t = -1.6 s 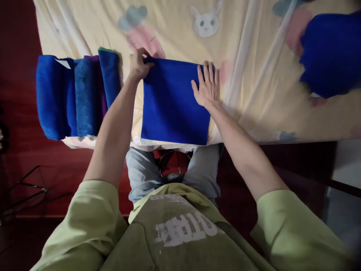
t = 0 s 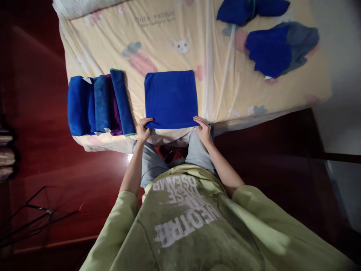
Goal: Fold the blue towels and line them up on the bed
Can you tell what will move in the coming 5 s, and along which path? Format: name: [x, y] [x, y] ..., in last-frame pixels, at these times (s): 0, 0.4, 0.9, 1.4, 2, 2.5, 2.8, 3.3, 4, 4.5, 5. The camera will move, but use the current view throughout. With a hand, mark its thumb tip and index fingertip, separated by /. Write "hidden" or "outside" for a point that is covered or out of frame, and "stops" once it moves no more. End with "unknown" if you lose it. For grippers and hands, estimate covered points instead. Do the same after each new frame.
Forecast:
left hand: [149, 126]/[153, 119] [146, 120]/[149, 122] [145, 120]/[147, 122] [146, 122]/[146, 121] [145, 123]/[144, 121] [146, 123]/[148, 122] [147, 124]/[148, 122] [147, 122]/[149, 120] [148, 122]/[151, 117] [151, 128]/[150, 118] [148, 123]/[149, 118]
right hand: [199, 126]/[191, 119] [201, 118]/[198, 116] [199, 113]/[199, 109] [197, 113]/[198, 110] [200, 113]/[200, 113] [200, 113]/[200, 112] [200, 113]/[199, 115] [200, 113]/[197, 114] [197, 118]/[192, 113] [195, 121]/[194, 112] [198, 119]/[192, 112]

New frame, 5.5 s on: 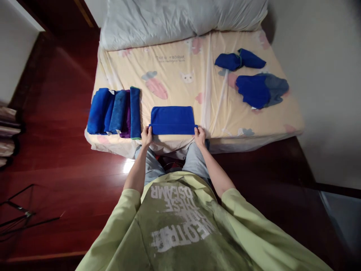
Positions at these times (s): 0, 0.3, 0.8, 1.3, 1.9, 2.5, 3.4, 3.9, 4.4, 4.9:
left hand: [150, 127]/[151, 130] [151, 128]/[151, 130] [151, 128]/[151, 128] [151, 130]/[152, 129] [158, 136]/[157, 128] [151, 128]/[152, 130] [151, 129]/[150, 129] [152, 131]/[151, 129] stops
right hand: [195, 127]/[195, 132] [194, 127]/[194, 130] [194, 127]/[195, 130] [195, 130]/[193, 129] [194, 136]/[192, 129] [197, 127]/[198, 132] [195, 127]/[195, 128] [195, 129]/[195, 129] [194, 133]/[191, 129] [194, 130]/[193, 128]

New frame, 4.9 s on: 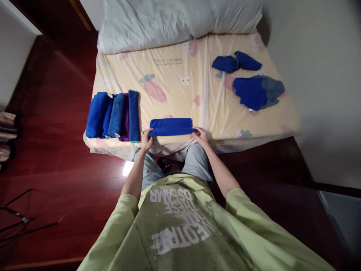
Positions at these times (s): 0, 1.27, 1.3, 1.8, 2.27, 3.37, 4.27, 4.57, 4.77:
blue towel: [171, 127] [170, 133] [169, 132] [141, 123] [124, 118] [126, 116] stops
blue towel with white tag: [250, 93] [250, 93] [250, 93] [250, 93] [250, 93] [251, 88] [201, 131] [193, 143] [185, 150]
left hand: [153, 134]/[154, 130] [156, 136]/[158, 133] [156, 136]/[158, 133] [140, 145]/[145, 141] [129, 138]/[133, 130] [166, 163]/[168, 163] [181, 164]/[185, 162] [167, 180]/[172, 178] [160, 187]/[161, 186]
right hand: [193, 132]/[192, 130] [190, 135]/[187, 132] [190, 135]/[187, 132] [160, 105]/[155, 104] [129, 101]/[124, 101] [253, 101]/[254, 99] [183, 170]/[180, 167] [188, 170]/[180, 163] [198, 160]/[190, 154]

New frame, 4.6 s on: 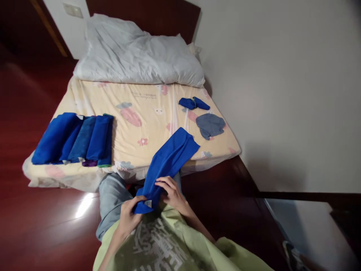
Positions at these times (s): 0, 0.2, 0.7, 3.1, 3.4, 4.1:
blue towel with white tag: [166, 163] [160, 171] [133, 181] [186, 164] [177, 154] [167, 142]
left hand: [140, 205]/[146, 201] [132, 214]/[134, 213] [63, 208]/[60, 216] [85, 144]/[84, 144] [103, 115]/[101, 117] [117, 153]/[118, 154]
right hand: [163, 192]/[155, 184] [172, 182]/[165, 175] [190, 170]/[189, 168] [241, 144]/[243, 148] [230, 127]/[233, 129] [207, 149]/[210, 151]

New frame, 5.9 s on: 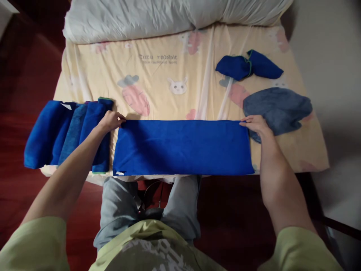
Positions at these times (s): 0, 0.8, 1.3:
blue towel with white tag: [183, 148] [181, 139] [179, 139]
left hand: [126, 119]/[126, 121] [137, 145]/[133, 133] [128, 192]/[126, 179]

